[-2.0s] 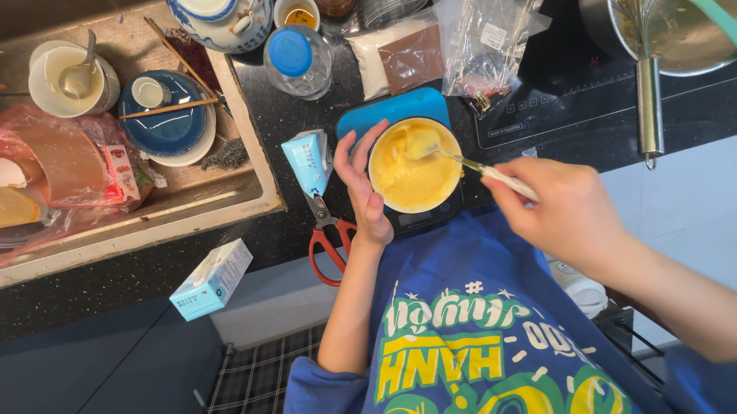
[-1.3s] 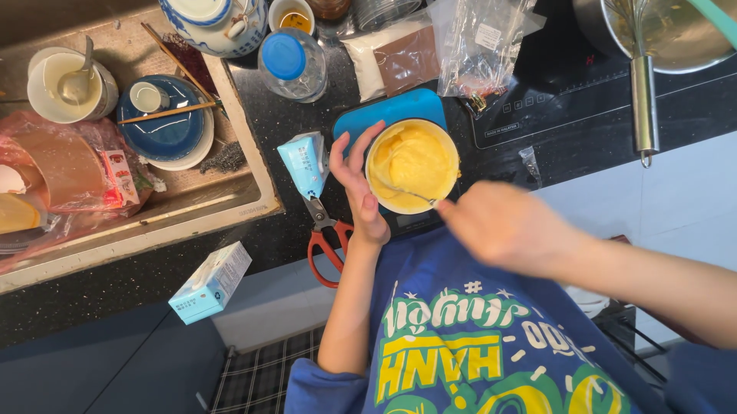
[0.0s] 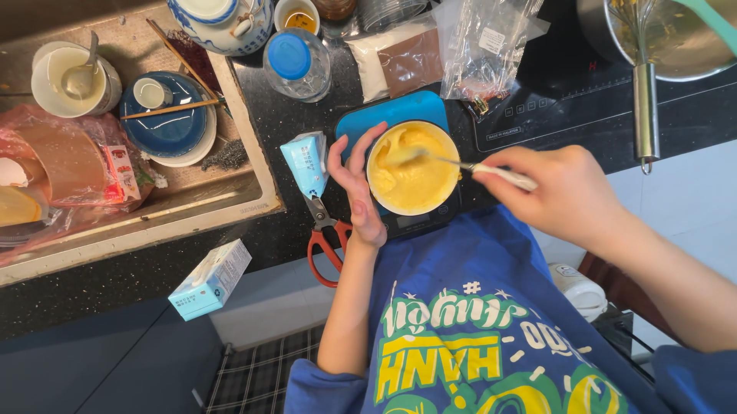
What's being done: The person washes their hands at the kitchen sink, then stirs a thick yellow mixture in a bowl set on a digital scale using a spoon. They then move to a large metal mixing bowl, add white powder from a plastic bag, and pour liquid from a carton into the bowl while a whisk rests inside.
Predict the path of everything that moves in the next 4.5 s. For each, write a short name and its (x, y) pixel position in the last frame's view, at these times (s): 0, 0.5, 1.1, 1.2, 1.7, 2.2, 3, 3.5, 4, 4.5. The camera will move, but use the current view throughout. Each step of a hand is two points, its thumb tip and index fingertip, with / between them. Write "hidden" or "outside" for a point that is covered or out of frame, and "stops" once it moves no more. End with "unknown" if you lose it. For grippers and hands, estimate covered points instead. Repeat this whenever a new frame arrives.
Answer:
white-handled spoon: (472, 167) (470, 144) (507, 180) (513, 184) (479, 165) (418, 204) (412, 209) (446, 188) (431, 153) (474, 178)
right hand: (484, 174)/(489, 162) (479, 152)/(486, 146) (523, 194)/(528, 174) (531, 192)/(537, 176) (490, 180)/(497, 168) (462, 236)/(438, 202) (449, 244)/(426, 209) (485, 209)/(465, 187) (440, 171)/(448, 158) (498, 192)/(503, 176)

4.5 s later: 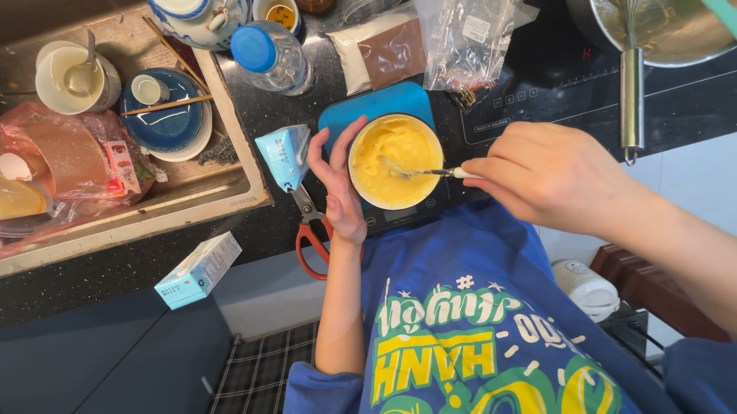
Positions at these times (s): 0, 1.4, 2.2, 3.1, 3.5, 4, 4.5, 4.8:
small bowl of yellow mixture: (396, 161) (388, 166) (385, 166) (379, 176) (382, 173) (385, 169) (386, 167) (390, 165)
white-handled spoon: (449, 173) (440, 174) (424, 149) hidden hidden (399, 217) (410, 142) (455, 151)
left hand: (335, 197)/(326, 128) (341, 195)/(325, 128) (349, 205)/(328, 132) (340, 202)/(315, 140) (333, 206)/(310, 151) (325, 215)/(311, 142) (425, 214)/(337, 167) (417, 200)/(340, 169)
right hand: (473, 186)/(476, 170) (465, 180)/(469, 169) (446, 168)/(448, 151) (404, 136)/(410, 129) (333, 167)/(335, 148) (430, 234)/(437, 232) (440, 157)/(446, 137) (473, 164)/(504, 162)

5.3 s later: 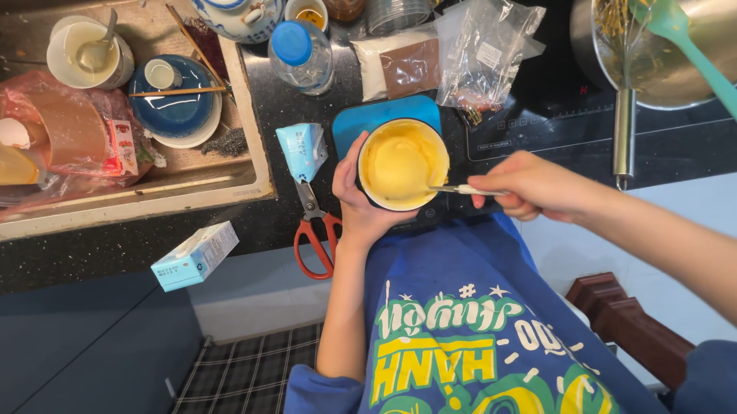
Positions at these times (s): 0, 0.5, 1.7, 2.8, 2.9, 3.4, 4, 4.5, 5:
small bowl of yellow mixture: (403, 163) (405, 164) (410, 232) stops
white-handled spoon: (455, 189) (460, 183) (457, 256) stops
teal silicone spatula: (692, 55) (692, 55) (692, 55) (704, 114) (711, 121) (499, 176) (417, 162) (417, 160) (418, 182)
left hand: (423, 204)/(352, 159) (423, 206)/(352, 158) (453, 263)/(397, 258) (626, 319)/(591, 321) (625, 328)/(584, 332) (384, 330)/(366, 316) (315, 322)/(296, 309) (318, 328)/(296, 316) (324, 315)/(301, 306)
right hand: (476, 182)/(484, 208) (480, 205)/(491, 197) (540, 266)/(559, 240) outside outside (608, 302)/(596, 282) (514, 196)/(508, 169) (481, 165)/(472, 144) (492, 209)/(463, 172)

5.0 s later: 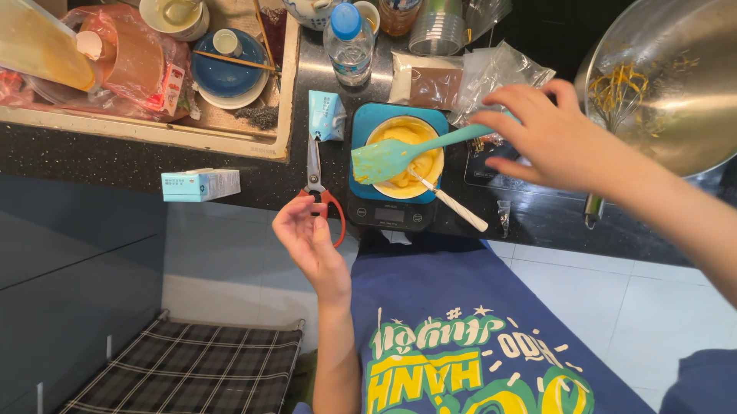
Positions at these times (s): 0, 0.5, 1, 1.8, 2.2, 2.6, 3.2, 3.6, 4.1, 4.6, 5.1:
small bowl of yellow mixture: (404, 156) (404, 156) (404, 156) (437, 130) (435, 137) (436, 157) (404, 234) (308, 302) (104, 318) (16, 211) (3, 150)
white-handled spoon: (439, 193) (439, 193) (439, 193) (439, 193) (472, 174) (473, 193) (451, 259) (367, 303) (158, 314) (58, 210) (45, 148)
teal silicone spatula: (435, 143) (469, 122) (469, 122) (469, 122) (474, 121) (474, 139) (441, 202) (336, 251) (124, 269) (18, 170) (1, 113)
left hand: (321, 219)/(304, 203) (357, 199)/(342, 188) (372, 195)/(364, 168) (345, 156)/(366, 134) (334, 137)/(388, 119) (328, 153)/(390, 139) (312, 250)/(361, 208) (263, 349)/(293, 280) (108, 368)/(145, 291) (25, 259)/(63, 206) (13, 200)/(51, 157)
right hand: (493, 167)/(477, 121) (498, 265)/(496, 229) (511, 315)/(491, 308) (441, 186)/(472, 132) (439, 190)/(468, 136) (434, 212)/(463, 154) (427, 268)/(443, 198) (384, 306)/(368, 231) (216, 302)/(204, 232) (113, 210)/(107, 152) (88, 158)/(90, 111)

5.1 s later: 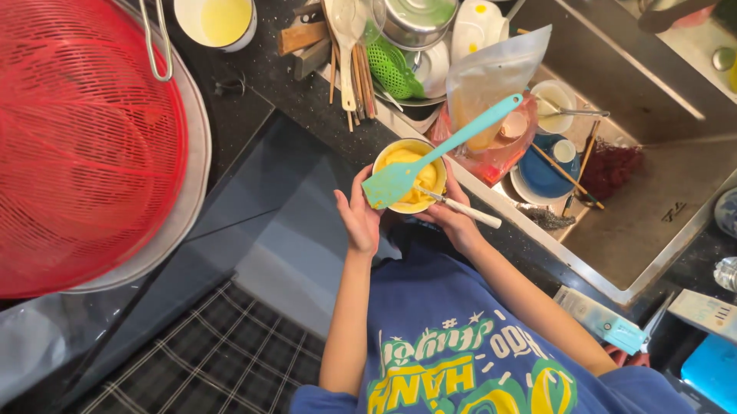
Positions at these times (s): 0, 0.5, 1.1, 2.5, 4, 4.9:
white-handled spoon: (448, 202) (438, 195) (492, 243) stops
teal silicone spatula: (440, 151) (432, 148) (394, 125) stops
left hand: (334, 191)/(372, 166) (327, 192)/(357, 161) (329, 273)/(347, 239) outside (645, 411)/(632, 371) outside/(676, 389)
right hand: (430, 208)/(441, 158) (419, 209)/(441, 160) (454, 312)/(450, 272) outside outside outside

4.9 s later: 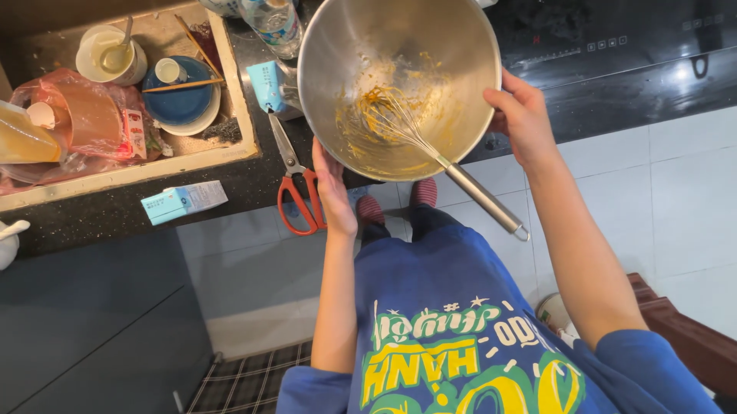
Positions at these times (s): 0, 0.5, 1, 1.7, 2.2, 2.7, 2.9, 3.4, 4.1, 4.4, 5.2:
large metal mixing bowl: (400, 83) (380, 89) stops
metal whisk: (441, 161) (424, 151) stops
plastic bag of white powder: (353, 33) (353, 33) (353, 33) (353, 33) hidden hidden hidden (326, 19) (243, 13) (252, 143) (268, 283)
left hand: (317, 170)/(316, 132) (311, 203)/(301, 166) (261, 205)/(261, 176) (273, 150)/(272, 134) (294, 55)/(285, 38) (291, 46)/(285, 29) (292, 45)/(285, 27) (293, 46)/(287, 24) (279, 34)/outside (258, 133)/(247, 104) (243, 260)/(274, 226)
right hand: (489, 96)/(478, 68) (422, 219)/(415, 214) (308, 262)/(291, 240) (331, 189)/(323, 167) (334, 27)/(340, 25) (339, 67)/(345, 63) (340, 61)/(348, 60) outside/(336, 14) outside (296, 115)/(261, 23) (311, 266)/(316, 258)

